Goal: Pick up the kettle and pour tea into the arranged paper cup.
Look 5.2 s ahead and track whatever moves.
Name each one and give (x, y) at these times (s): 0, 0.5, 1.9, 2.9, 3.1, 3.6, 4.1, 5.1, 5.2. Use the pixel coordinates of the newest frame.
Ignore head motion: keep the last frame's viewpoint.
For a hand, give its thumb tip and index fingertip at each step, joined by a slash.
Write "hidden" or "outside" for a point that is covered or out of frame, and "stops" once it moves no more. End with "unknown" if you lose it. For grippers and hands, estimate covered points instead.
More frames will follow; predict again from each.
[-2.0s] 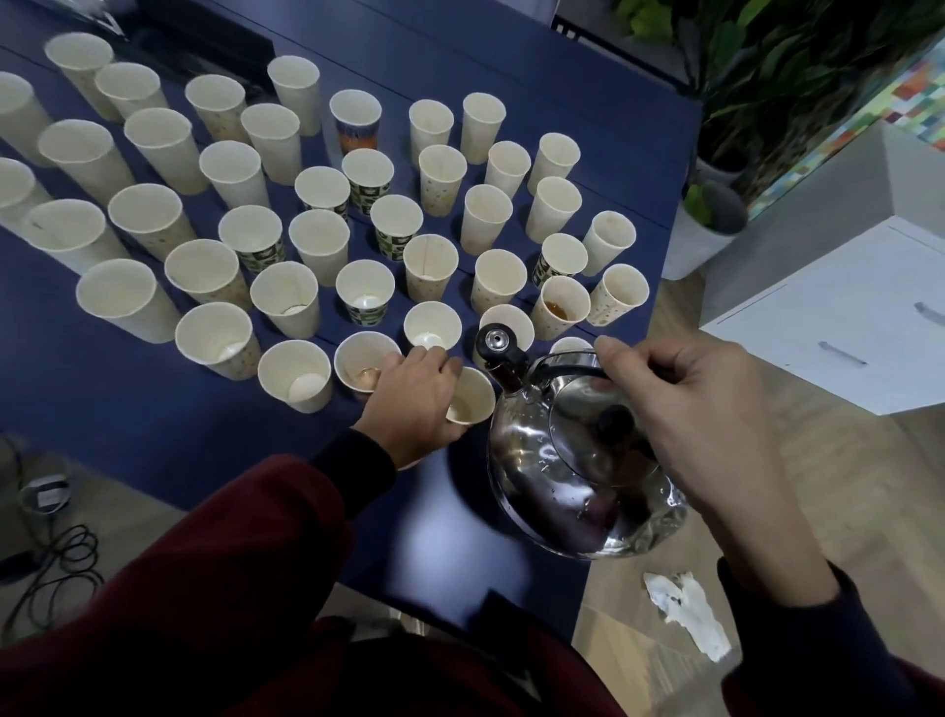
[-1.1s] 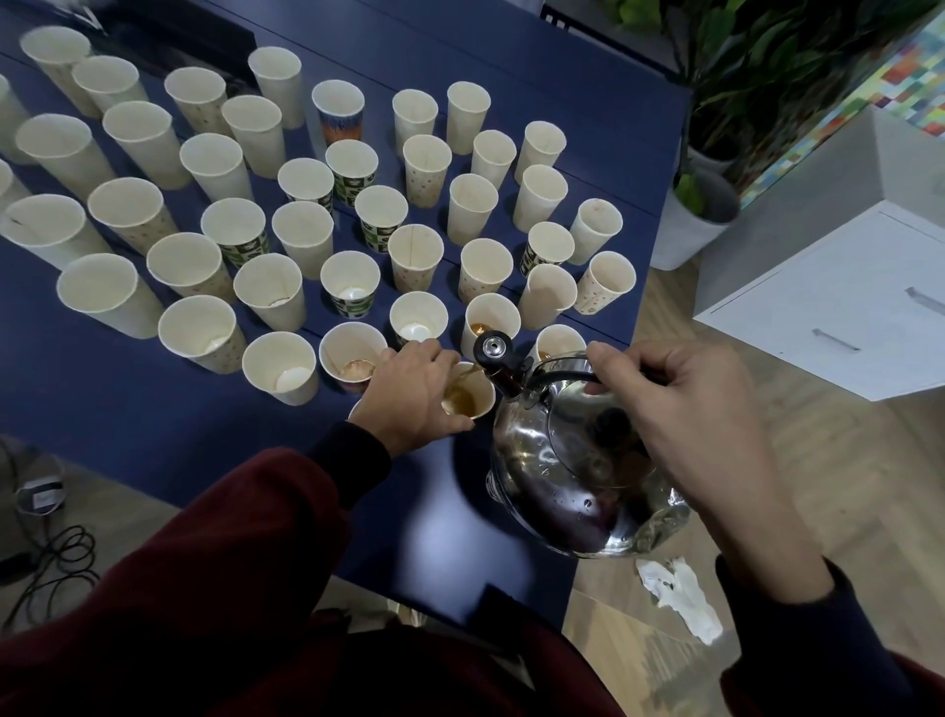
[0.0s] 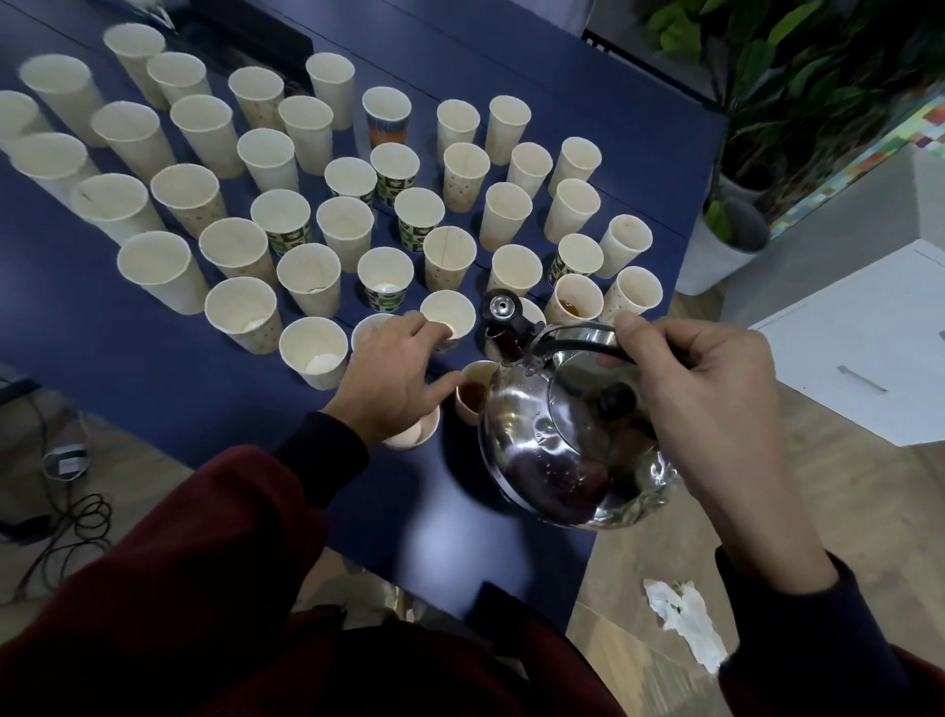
stainless steel kettle: (573, 432) (541, 433) (530, 459) (468, 392) (466, 392) (462, 396) (480, 369) (546, 324) (550, 325)
white paper cup: (371, 331) (371, 331) (371, 331) (382, 344) (383, 343) (383, 342) (384, 346) (392, 364) (392, 364)
left hand: (463, 376)/(439, 346) (417, 450)/(367, 400) (418, 447)/(383, 397) (383, 364)/(365, 320) (382, 364)/(364, 321) (382, 364)/(366, 317) (396, 351)/(365, 322) (443, 331)/(426, 301) (444, 331)/(427, 301)
right hand: (619, 307)/(599, 353) (536, 314)/(570, 371) (536, 345)/(550, 399) (473, 276)/(492, 340) (469, 277)/(492, 339) (467, 277)/(492, 342) (496, 230)/(521, 307) (553, 225)/(567, 281) (555, 227)/(571, 284)

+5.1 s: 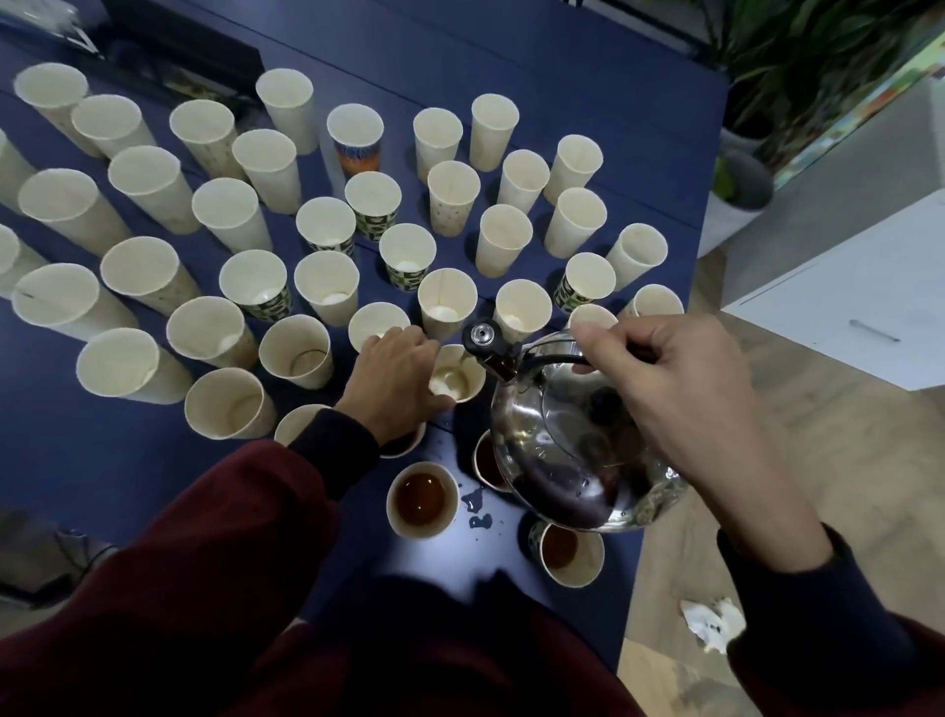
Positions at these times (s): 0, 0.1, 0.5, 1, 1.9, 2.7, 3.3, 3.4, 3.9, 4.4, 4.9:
stainless steel kettle: (583, 436) (588, 437) (593, 437) (587, 433) (651, 332) (656, 326) (652, 318) (657, 313) (729, 298) (725, 294) (728, 288)
left hand: (455, 396)/(432, 362) (456, 396)/(433, 362) (461, 388)/(433, 363) (460, 392)/(435, 361) (534, 324)/(513, 285) (534, 326)/(515, 289) (548, 323)/(529, 270) (554, 314)/(532, 257) (580, 288)/(572, 250) (587, 301)/(580, 256) (589, 302)/(587, 252)
right hand: (583, 319)/(602, 377) (585, 321)/(606, 379) (586, 323)/(600, 378) (587, 317)/(616, 381) (667, 219)/(683, 284) (666, 227)/(681, 287) (690, 215)/(691, 278) (709, 208)/(703, 272) (779, 182)/(772, 245) (748, 196)/(748, 249) (747, 191)/(745, 243)

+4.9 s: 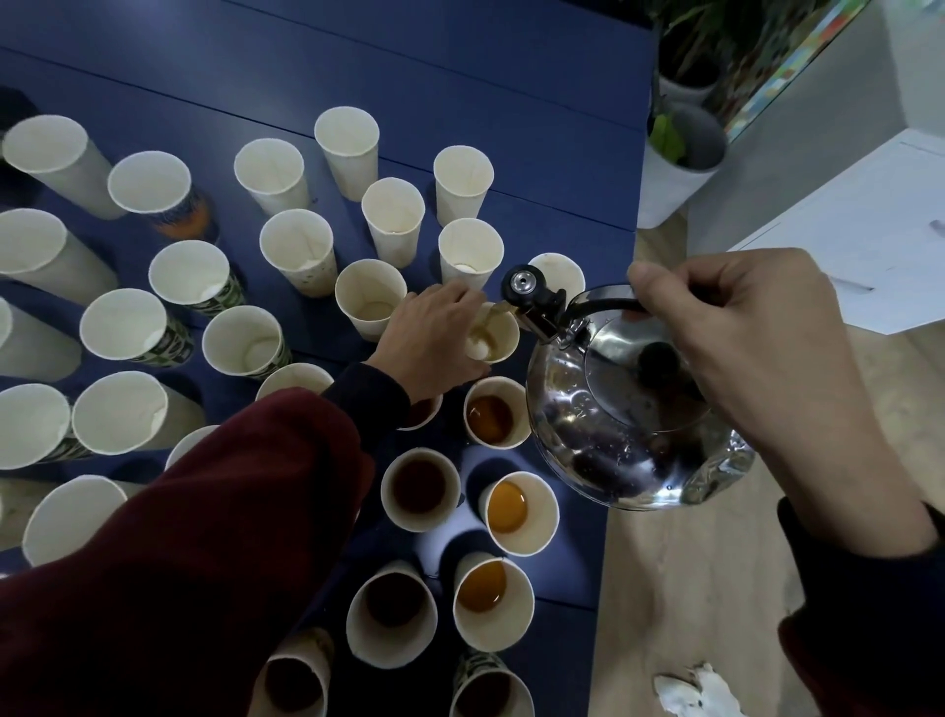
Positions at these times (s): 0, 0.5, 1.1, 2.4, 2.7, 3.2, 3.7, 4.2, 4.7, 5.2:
stainless steel kettle: (629, 404) (625, 414) (613, 345) (594, 290) (594, 288) (523, 247) (178, 212) (62, 135) (85, 175) outside
white paper cup: (462, 180) (462, 180) (462, 180) (462, 180) (462, 180) (462, 180) (462, 180) (462, 180) (462, 136) (344, 319)
left hand: (492, 369)/(483, 303) (488, 365)/(467, 311) (474, 274)/(439, 236) (489, 270)/(456, 229) (485, 271)/(452, 233) (543, 49)/(520, 180) outside/(179, 28) outside outside/(90, 38) outside
right hand: (638, 260)/(646, 333) (630, 262)/(640, 338) (654, 168)/(659, 262) (598, 119)/(621, 207) (614, 101)/(613, 191) outside/(534, 62) outside/(216, 21) (426, 209)/(484, 137) (451, 157)/(488, 117) (291, 314)/(364, 266)

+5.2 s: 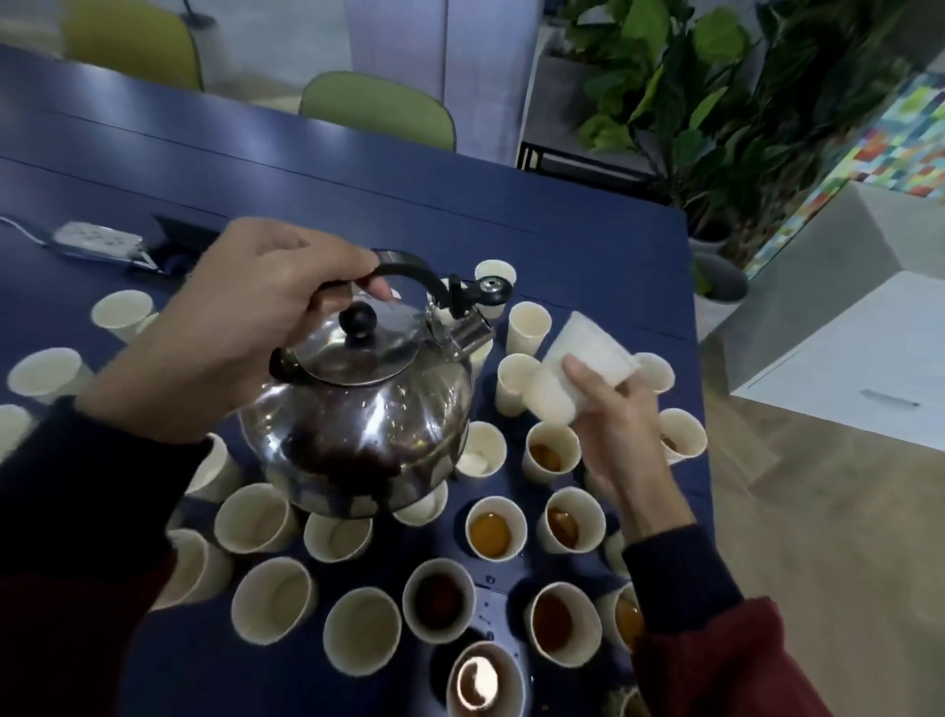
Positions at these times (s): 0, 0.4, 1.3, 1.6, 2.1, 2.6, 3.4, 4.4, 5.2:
stainless steel kettle: (359, 407) (204, 477) (170, 426) (211, 414) (355, 306) (406, 276) (388, 282) (83, 418) (64, 398)
white paper cup: (576, 370) (432, 442) (401, 431) (427, 421) (545, 288) (569, 310) stops
white paper cup: (527, 328) (527, 328) (527, 328) (527, 328) (527, 328) (527, 328) (523, 310) (338, 436) (325, 423)
left hand: (370, 256)/(381, 296) (292, 343)/(288, 376) (278, 328)/(269, 352) (313, 313)/(305, 336) (402, 196)/(404, 223) (440, 193)/(444, 215) (432, 195)/(433, 215) (206, 322)/(202, 341) (184, 300)/(181, 325)
right hand: (561, 362)/(577, 343) (398, 471)/(423, 407) (352, 454)/(394, 395) (385, 440)/(420, 396) (519, 278)/(552, 272) (549, 307)/(578, 294) (513, 316)/(537, 291) (292, 453)/(335, 401) (277, 443)/(321, 390)

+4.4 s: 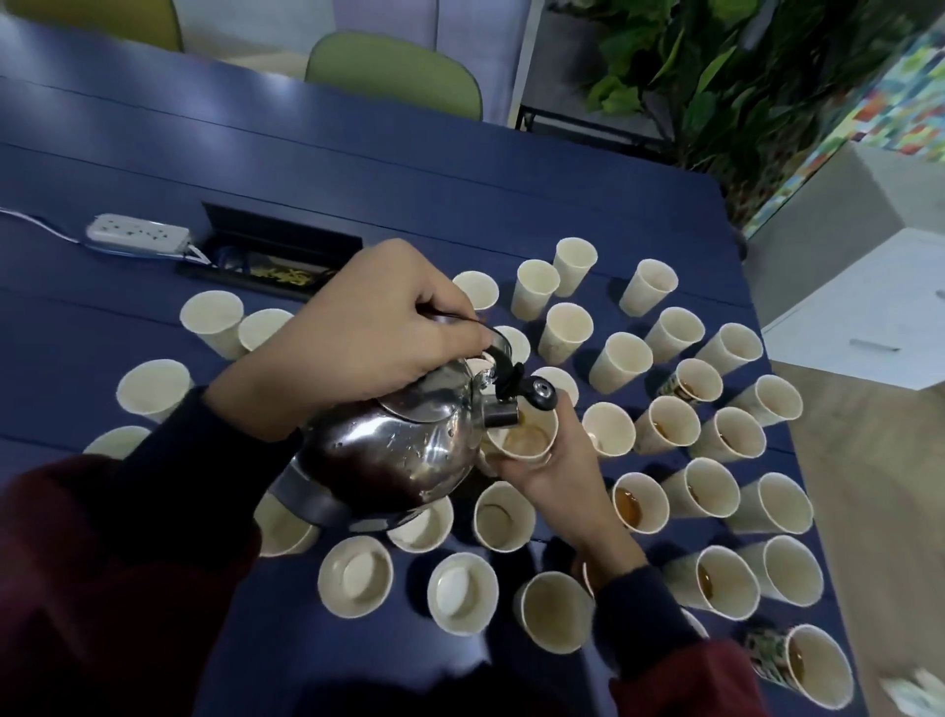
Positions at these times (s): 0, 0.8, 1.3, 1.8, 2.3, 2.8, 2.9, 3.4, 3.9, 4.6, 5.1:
stainless steel kettle: (387, 441) (357, 422) (438, 347) (493, 282) (489, 294) (479, 322) (478, 333) (421, 454) (468, 538) (532, 443) (541, 371)
white paper cup: (521, 430) (504, 418) (592, 320) (620, 295) (613, 312) stops
white paper cup: (620, 362) (620, 362) (620, 362) (620, 362) (613, 361) (624, 335) (633, 338) (570, 441) (579, 491) (625, 416) (623, 356)
left hand: (504, 334)/(481, 353) (473, 312)/(458, 337) (486, 217)/(495, 231) (523, 176)/(531, 207) (533, 192)/(540, 211) (528, 215)/(535, 237) (529, 219)/(537, 238) (526, 328)/(522, 356) (575, 422)/(579, 439) (588, 323)/(595, 341) (590, 266)/(589, 293)
right hand: (484, 451)/(520, 396) (466, 442)/(502, 386) (567, 321)/(605, 299) (608, 296)/(631, 273) (594, 336)/(632, 324) (599, 346)/(643, 314) (604, 346)/(655, 319) (532, 460)/(580, 409) (545, 513)/(584, 455) (597, 428)/(631, 396) (610, 366)/(635, 344)

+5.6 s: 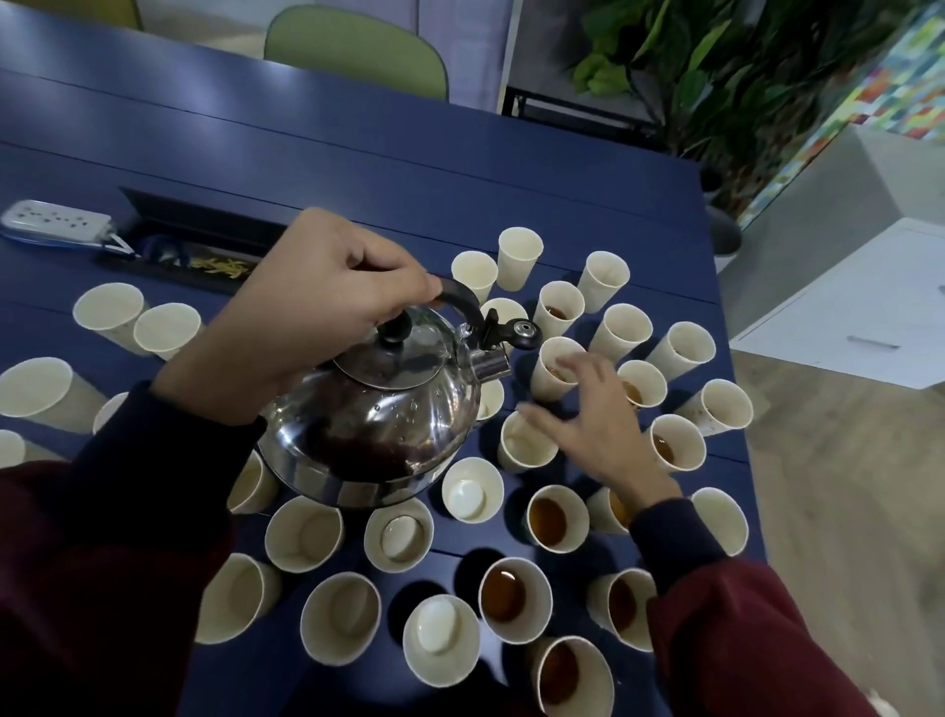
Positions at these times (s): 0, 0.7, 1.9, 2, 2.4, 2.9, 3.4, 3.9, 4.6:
stainless steel kettle: (371, 407) (361, 467) (361, 467) (357, 467) (322, 475) (255, 550) (168, 595) (93, 578) (99, 607)
green patterned paper cup: (472, 489) (472, 489) (472, 489) (472, 489) (472, 489) (472, 489) (456, 494) (389, 504) (380, 539)
left hand: (446, 281)/(431, 326) (453, 343)/(450, 367) (439, 338)/(441, 358) (433, 337)/(438, 358) (394, 341)/(402, 361) (345, 390)/(341, 426) (270, 436)/(264, 468) (221, 433)/(217, 460) (263, 470)/(256, 491)
right hand: (522, 407)/(559, 365) (500, 443)/(547, 395) (508, 439)/(554, 397) (514, 441)/(554, 398) (496, 453)/(543, 416) (471, 522)/(480, 437) (435, 523)/(486, 471) (357, 534)/(415, 448) (345, 551)/(400, 488)

